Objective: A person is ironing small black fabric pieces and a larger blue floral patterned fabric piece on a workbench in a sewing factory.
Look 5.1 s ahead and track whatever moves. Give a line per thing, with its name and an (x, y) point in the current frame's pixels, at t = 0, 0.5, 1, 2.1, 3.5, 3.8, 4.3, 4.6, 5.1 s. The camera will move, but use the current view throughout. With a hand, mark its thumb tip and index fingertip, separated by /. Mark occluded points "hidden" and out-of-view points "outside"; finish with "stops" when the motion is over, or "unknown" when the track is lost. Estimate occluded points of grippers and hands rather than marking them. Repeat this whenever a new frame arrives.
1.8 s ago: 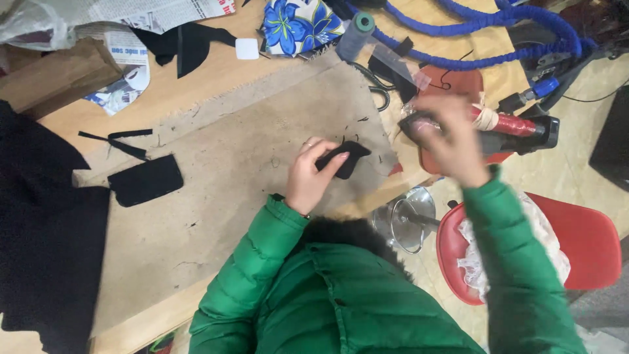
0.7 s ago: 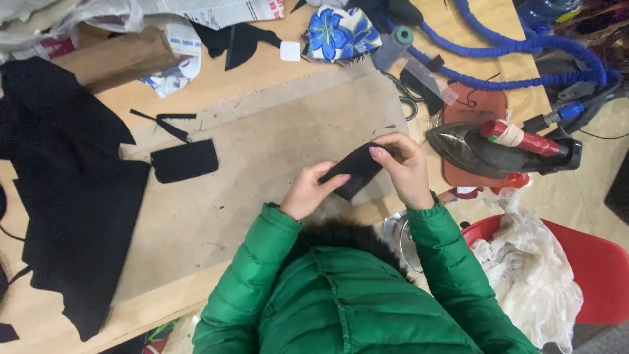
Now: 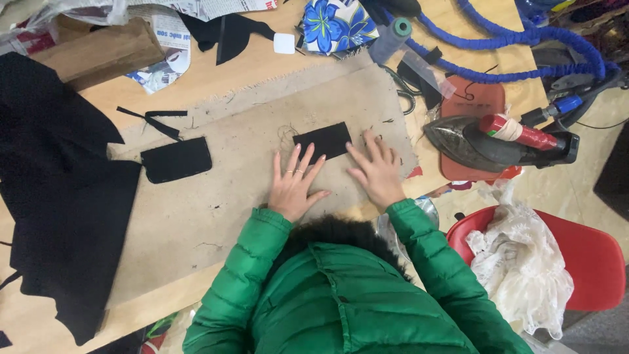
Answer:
steam iron with red handle: (496, 145) (496, 145) (496, 145) (496, 145) (496, 145) (496, 145) (496, 145) (496, 145) (475, 149)
blue floral cloth: (336, 27) (336, 27) (336, 27) (327, 23) (346, 228) (336, 173) (335, 158) (333, 155) (321, 176)
left hand: (329, 193)/(325, 157) (325, 190)/(321, 156) (319, 183)/(312, 151) (310, 163)/(294, 135) (284, 231)/(284, 227) (275, 171)/(273, 168) (349, 171)/(336, 139) (342, 174)/(330, 140) (305, 199)/(286, 167)
right hand: (351, 163)/(351, 140) (380, 148)/(395, 125) (342, 166)/(345, 135) (342, 40)/(344, 34) (403, 226)/(404, 217) (385, 128)/(386, 117) (341, 155)/(341, 124) (450, 139)/(476, 100) (464, 149)/(477, 113)

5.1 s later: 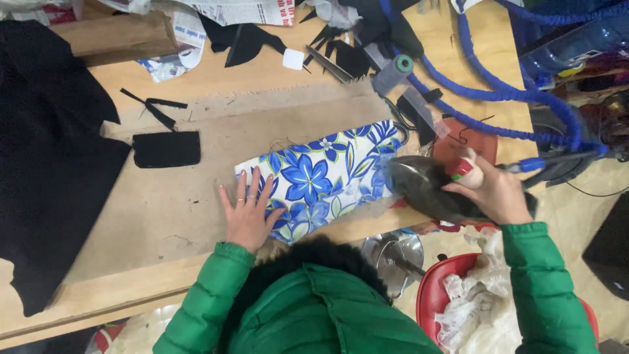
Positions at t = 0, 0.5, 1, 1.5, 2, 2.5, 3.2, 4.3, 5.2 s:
steam iron with red handle: (457, 190) (346, 162) (332, 156) (330, 159) (332, 156) (329, 163) (330, 155) (326, 151) (331, 156)
left hand: (286, 208)/(273, 174) (278, 209)/(265, 179) (272, 208)/(256, 179) (266, 198)/(247, 167) (238, 178)/(219, 155) (211, 186)/(199, 170) (201, 196)/(194, 182) (223, 197)/(211, 175) (241, 208)/(225, 185)
right hand: (447, 188)/(464, 156) (325, 170)/(343, 147) (311, 166)/(331, 145) (314, 169)/(332, 147) (310, 164)/(331, 143) (309, 176)/(332, 154) (312, 161)/(337, 139) (314, 160)/(335, 137) (316, 161)/(339, 140)

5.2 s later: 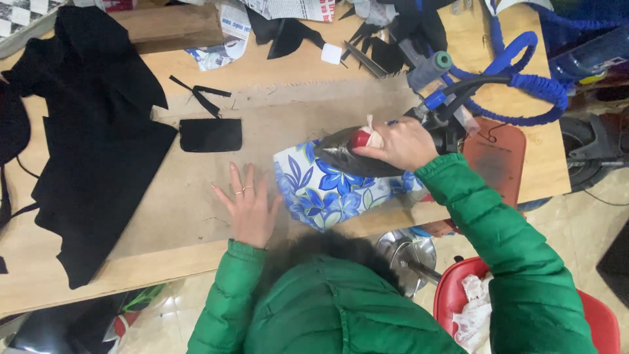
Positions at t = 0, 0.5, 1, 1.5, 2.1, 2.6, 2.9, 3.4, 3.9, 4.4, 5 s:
steam iron with red handle: (380, 148) (380, 160) (378, 149) (373, 147) (421, 180) (520, 177) (522, 176) (525, 181) stops
small black fabric flap: hidden hidden hidden hidden hidden hidden hidden (355, 152) (355, 152) (357, 151) (349, 92)
small black fabric flap: (210, 135) (210, 135) (210, 135) (210, 135) (210, 135) (210, 135) (210, 135) (210, 135) (210, 135) (211, 134) (319, 143)
blue floral cloth: (339, 183) (339, 183) (339, 183) (339, 183) (339, 183) (359, 172) (356, 172) (402, 166) (373, 28) (362, 28) (362, 28)
left hand: (280, 198)/(266, 175) (287, 198)/(269, 176) (288, 193)/(265, 167) (287, 198)/(263, 171) (298, 192)/(271, 169) (290, 186)/(286, 184) (292, 172)/(275, 159) (394, 225)/(391, 215) (327, 222)/(326, 208) (234, 157)/(238, 140) (286, 142)/(289, 136)
right hand: (356, 154)/(377, 136) (356, 170)/(374, 145) (350, 159)/(371, 138) (346, 161)/(362, 133) (405, 189)/(408, 172) (515, 176)/(517, 161) (515, 180)/(521, 155) (378, 192)/(378, 192) (396, 81)/(404, 50) (373, 147)/(382, 133) (373, 110)/(359, 100)

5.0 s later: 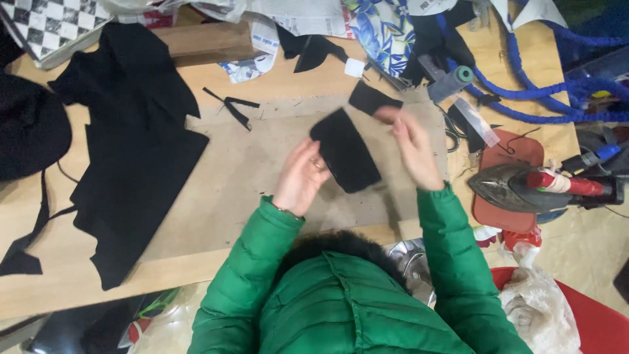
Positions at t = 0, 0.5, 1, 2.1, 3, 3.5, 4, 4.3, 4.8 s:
small black fabric flap: (345, 149) (385, 162) (394, 174) (399, 178) (418, 182) (387, 179) (392, 179) (398, 186) (387, 174)
left hand: (313, 147)/(316, 143) (365, 155)/(373, 146) (368, 157)/(381, 148) (374, 164)/(390, 149) (384, 164)/(397, 152) (390, 196)/(401, 183) (378, 178)/(373, 171) (391, 180)/(389, 176) (373, 171)/(382, 158)
right hand: (400, 118)/(385, 108) (395, 164)/(411, 146) (394, 172)/(410, 159) (399, 172)/(413, 163) (413, 183)/(412, 186) (427, 176)/(420, 163) (390, 179)/(397, 157) (412, 173)/(414, 167) (397, 185)/(407, 169)

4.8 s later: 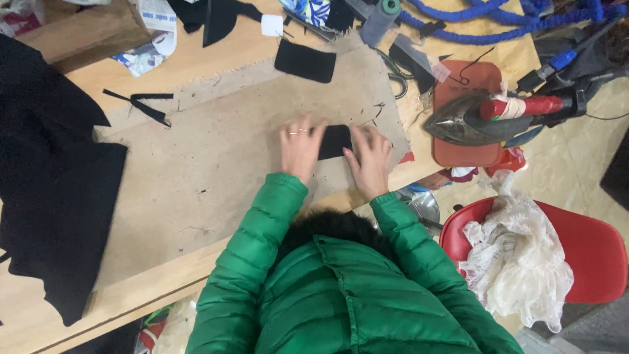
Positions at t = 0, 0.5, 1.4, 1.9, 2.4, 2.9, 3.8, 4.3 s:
steam iron with red handle: (494, 118) (494, 118) (424, 160) (389, 152) (363, 136) (348, 128) (328, 131) (333, 141)
small black fabric flap: (329, 142) (326, 135) (325, 135) (310, 141) (295, 143) (284, 154) (265, 149) (265, 149)
left hand: (320, 139)/(325, 124) (332, 149)/(344, 133) (333, 158)/(345, 143) (328, 168)/(332, 157) (327, 177)/(327, 168) (309, 174)/(298, 153) (291, 204)/(284, 201) (262, 191)/(260, 190)
right hand: (345, 149)/(353, 130) (392, 157)/(396, 136) (413, 139)/(432, 111) (369, 135)/(387, 127) (345, 135)/(359, 117) (330, 125)/(340, 105) (307, 139)/(319, 120) (317, 157)/(328, 136)

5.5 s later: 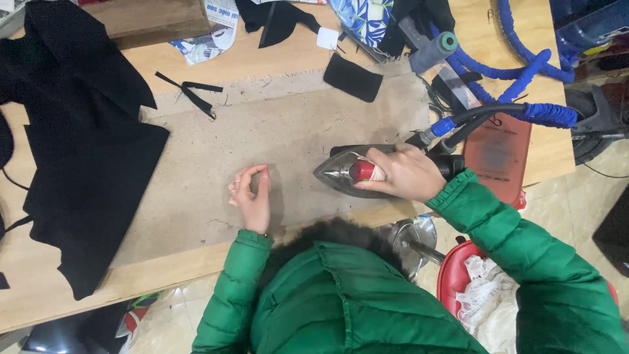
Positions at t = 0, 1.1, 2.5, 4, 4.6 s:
steam iron with red handle: (381, 172) (376, 182) (462, 195) (518, 170) (518, 170)
small black fabric flap: (356, 150) (356, 150) (370, 167) (339, 171) (370, 168)
left hand: (266, 172)/(266, 168) (250, 174)/(249, 165) (341, 155)/(331, 143) (307, 169)/(304, 154) (336, 153)/(330, 143)
right hand: (358, 185)/(373, 164) (350, 187)/(367, 166) (446, 173)/(443, 166) (375, 170)/(375, 165) (394, 158)/(405, 152)

